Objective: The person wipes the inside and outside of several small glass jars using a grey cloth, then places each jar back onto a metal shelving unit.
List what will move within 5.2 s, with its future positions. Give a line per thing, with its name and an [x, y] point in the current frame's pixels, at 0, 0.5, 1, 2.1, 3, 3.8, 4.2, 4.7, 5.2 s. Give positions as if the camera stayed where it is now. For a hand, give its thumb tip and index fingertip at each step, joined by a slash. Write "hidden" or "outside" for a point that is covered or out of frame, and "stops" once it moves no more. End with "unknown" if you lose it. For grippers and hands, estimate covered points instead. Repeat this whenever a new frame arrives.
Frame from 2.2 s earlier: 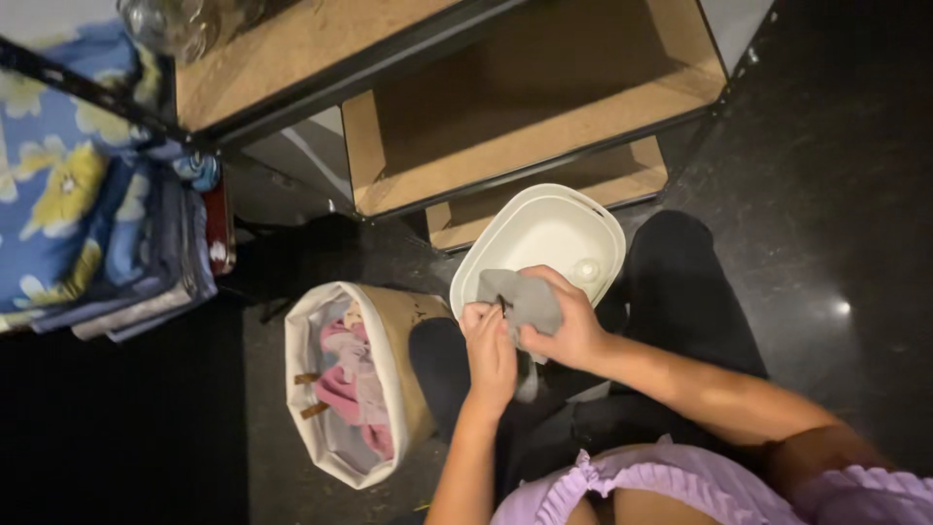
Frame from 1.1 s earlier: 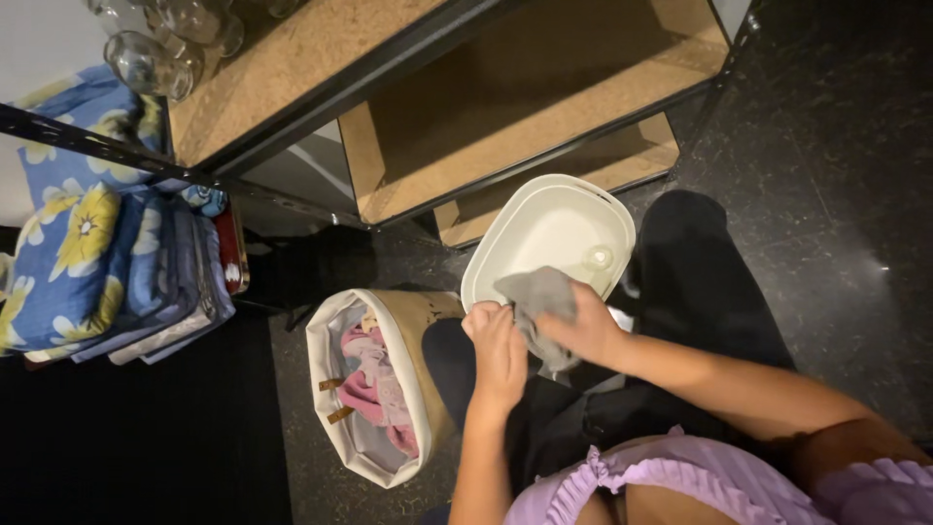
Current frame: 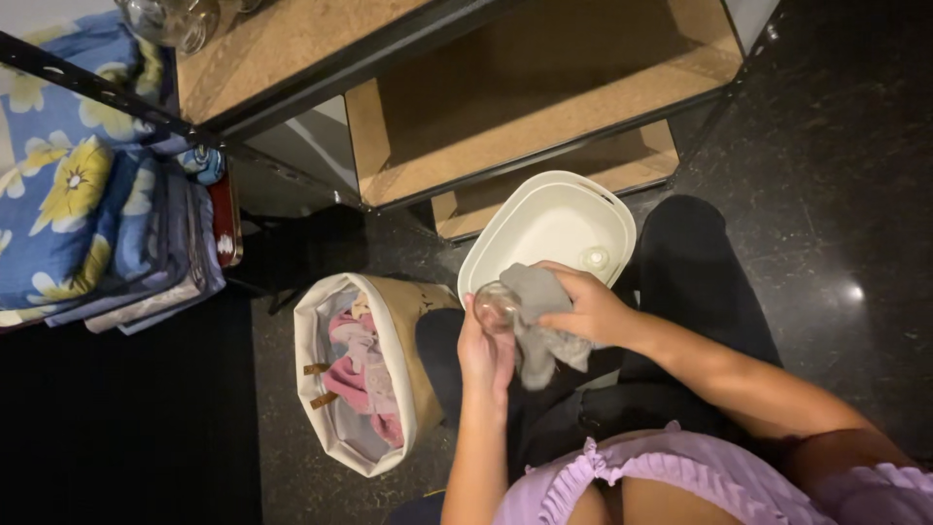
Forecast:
grey cloth: [541, 321] [534, 287] stops
small glass jar: [497, 306] [492, 296] [504, 296] [509, 259] outside outside outside outside hidden
left hand: [468, 291]/[491, 300] [458, 287]/[483, 299] [478, 292]/[499, 294] [486, 263]/[513, 256] [536, 266]/[540, 261] [540, 268]/[544, 264] [542, 270]/[544, 265] [541, 273]/[543, 267] [537, 279]/[541, 281]
right hand: [534, 317]/[527, 292] [522, 294]/[511, 255] [513, 320]/[482, 288] [515, 289]/[487, 244] outside outside outside outside [521, 209]/[507, 197]

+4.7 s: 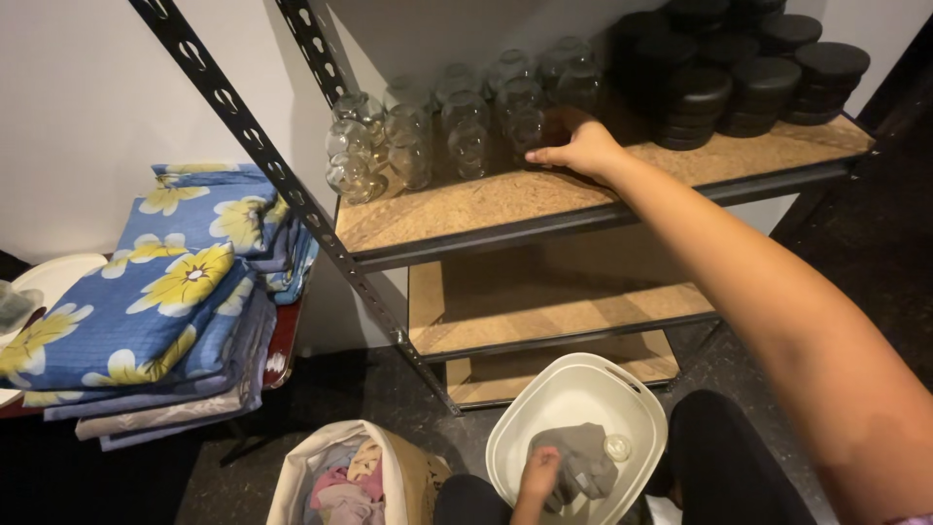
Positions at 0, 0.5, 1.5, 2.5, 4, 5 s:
grey cloth: [577, 459] [577, 459] [585, 430] [644, 442] [608, 472] [587, 458]
small glass jar: [617, 448] [617, 448] [617, 448] [612, 446] [570, 459] [587, 485]
left hand: [558, 454]/[559, 448] [554, 460]/[556, 465] [568, 501]/[566, 484] [612, 473]/[626, 447] [551, 438]/[567, 451] [583, 457]/[583, 474]
right hand: [527, 157]/[539, 119] [585, 376]/[574, 363] [613, 504]/[600, 488] outside [648, 427]/[625, 425] [613, 515]/[602, 506]

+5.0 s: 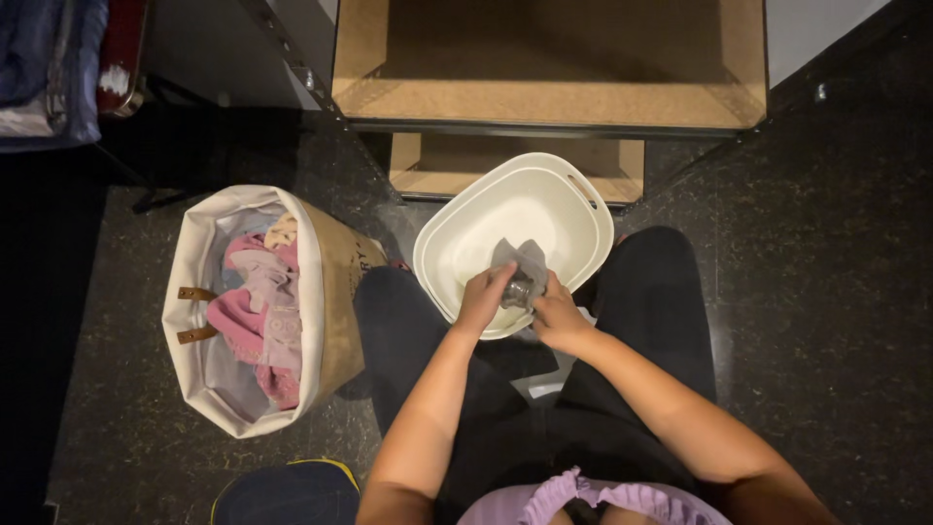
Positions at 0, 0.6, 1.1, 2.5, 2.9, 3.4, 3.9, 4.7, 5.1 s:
grey cloth: [520, 268] [535, 257] [527, 289] [516, 300] [513, 309] [502, 304] [521, 306] [526, 314] [530, 292]
left hand: [518, 264]/[514, 278] [500, 249]/[509, 279] [511, 254]/[521, 282] [512, 244]/[510, 268] [519, 256]/[514, 265] [493, 250]/[497, 264] [522, 263]/[514, 284] [508, 263]/[521, 258] [506, 254]/[505, 258]
right hand: [532, 317]/[524, 307] [527, 303]/[544, 309] [530, 287]/[536, 280] [528, 302]/[541, 289] [531, 293]/[534, 294] [535, 313]/[516, 283] [524, 324]/[517, 306] [532, 318]/[523, 304] [530, 311]/[525, 291]

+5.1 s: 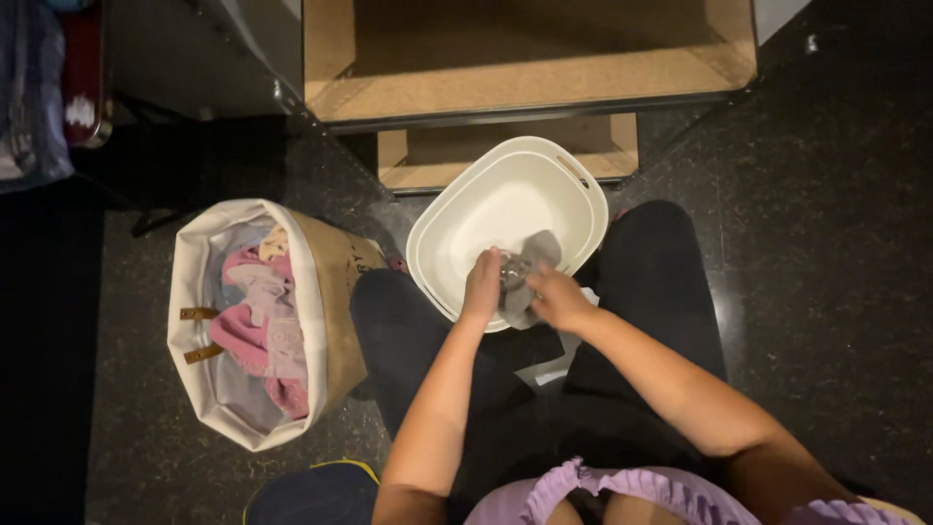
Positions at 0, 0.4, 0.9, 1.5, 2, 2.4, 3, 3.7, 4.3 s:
grey cloth: [528, 280] [537, 309] [522, 301] [524, 284] [517, 288] [532, 285] stops
left hand: [498, 245]/[499, 248] [512, 271]/[518, 246] [508, 259]/[510, 245] [511, 255]/[508, 238] [497, 251]/[502, 239] [521, 282]/[514, 239] [511, 284]/[509, 242] [509, 274]/[504, 243] [508, 296]/[507, 243]
right hand: [530, 299]/[523, 279] [533, 301]/[523, 289] [523, 298]/[513, 285] [530, 291]/[516, 273] [532, 278]/[520, 255] [535, 248]/[532, 266] [543, 259]/[527, 259] [543, 261]/[529, 260] [539, 268]/[526, 262]

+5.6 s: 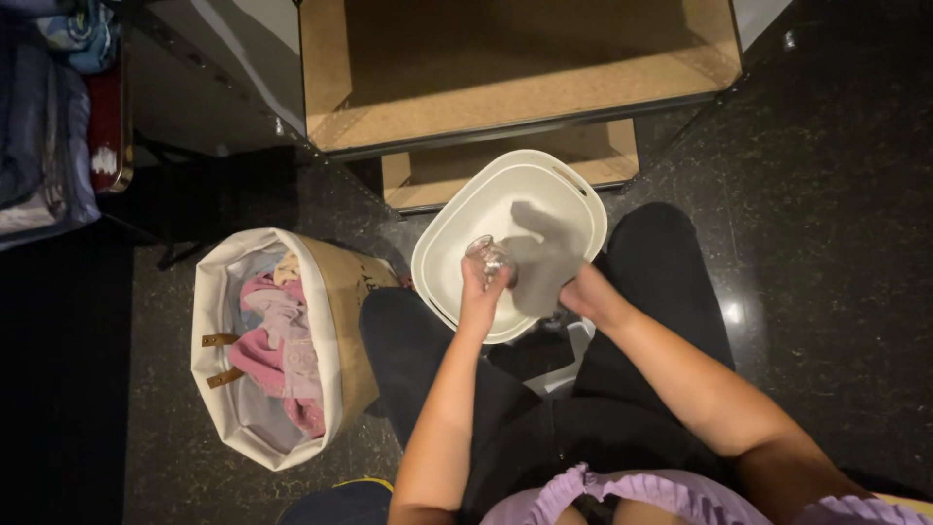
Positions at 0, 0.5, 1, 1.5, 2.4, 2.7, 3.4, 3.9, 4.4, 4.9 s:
grey cloth: [541, 264] [535, 282] [543, 287] [545, 291] [547, 299] [539, 299] [548, 301] [566, 298] [520, 301] [521, 298]
small glass jar: [487, 258] [510, 268] [518, 277] [524, 276] [525, 288] [520, 284] [525, 290] [543, 294] [503, 273] [506, 280]
left hand: [508, 266]/[487, 245] [513, 272]/[512, 265] [524, 282]/[530, 277] [515, 280]/[522, 277] [519, 284]/[529, 288] [510, 286]/[519, 292] [518, 284]/[525, 297] [515, 277]/[530, 290] [484, 264]/[501, 280] [491, 266]/[502, 283]
right hand: [539, 252]/[525, 233] [525, 281]/[533, 239] [536, 254]/[539, 255] [532, 284]/[535, 247] [535, 264]/[535, 256] [524, 285]/[529, 251] [527, 280]/[524, 261] [531, 298]/[522, 271] [515, 297]/[518, 251] [511, 299]/[515, 252]

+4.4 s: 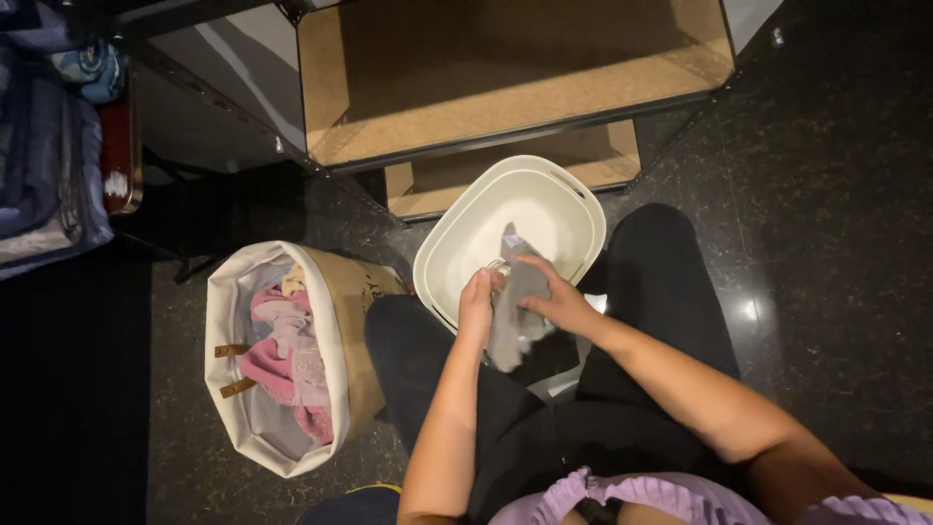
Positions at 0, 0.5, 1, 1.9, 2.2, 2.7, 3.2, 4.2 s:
grey cloth: [518, 305] [517, 302] [521, 293] [515, 275] [508, 283] stops
small glass jar: [501, 277] [505, 284] [498, 279] [496, 267] [509, 272] [530, 278] [518, 289] outside
left hand: [483, 269]/[501, 284] [490, 271]/[502, 287] [475, 268]/[493, 281] [475, 264]/[488, 269] [482, 262]/[496, 273] [513, 270]/[521, 271] [502, 268]/[511, 276] [512, 262]/[523, 255]
right hand: [513, 300]/[516, 255] [509, 302]/[512, 256] [524, 282]/[528, 255] [520, 275]/[531, 242] [511, 298]/[514, 243] [511, 299]/[511, 258] [517, 307]/[497, 274] outside

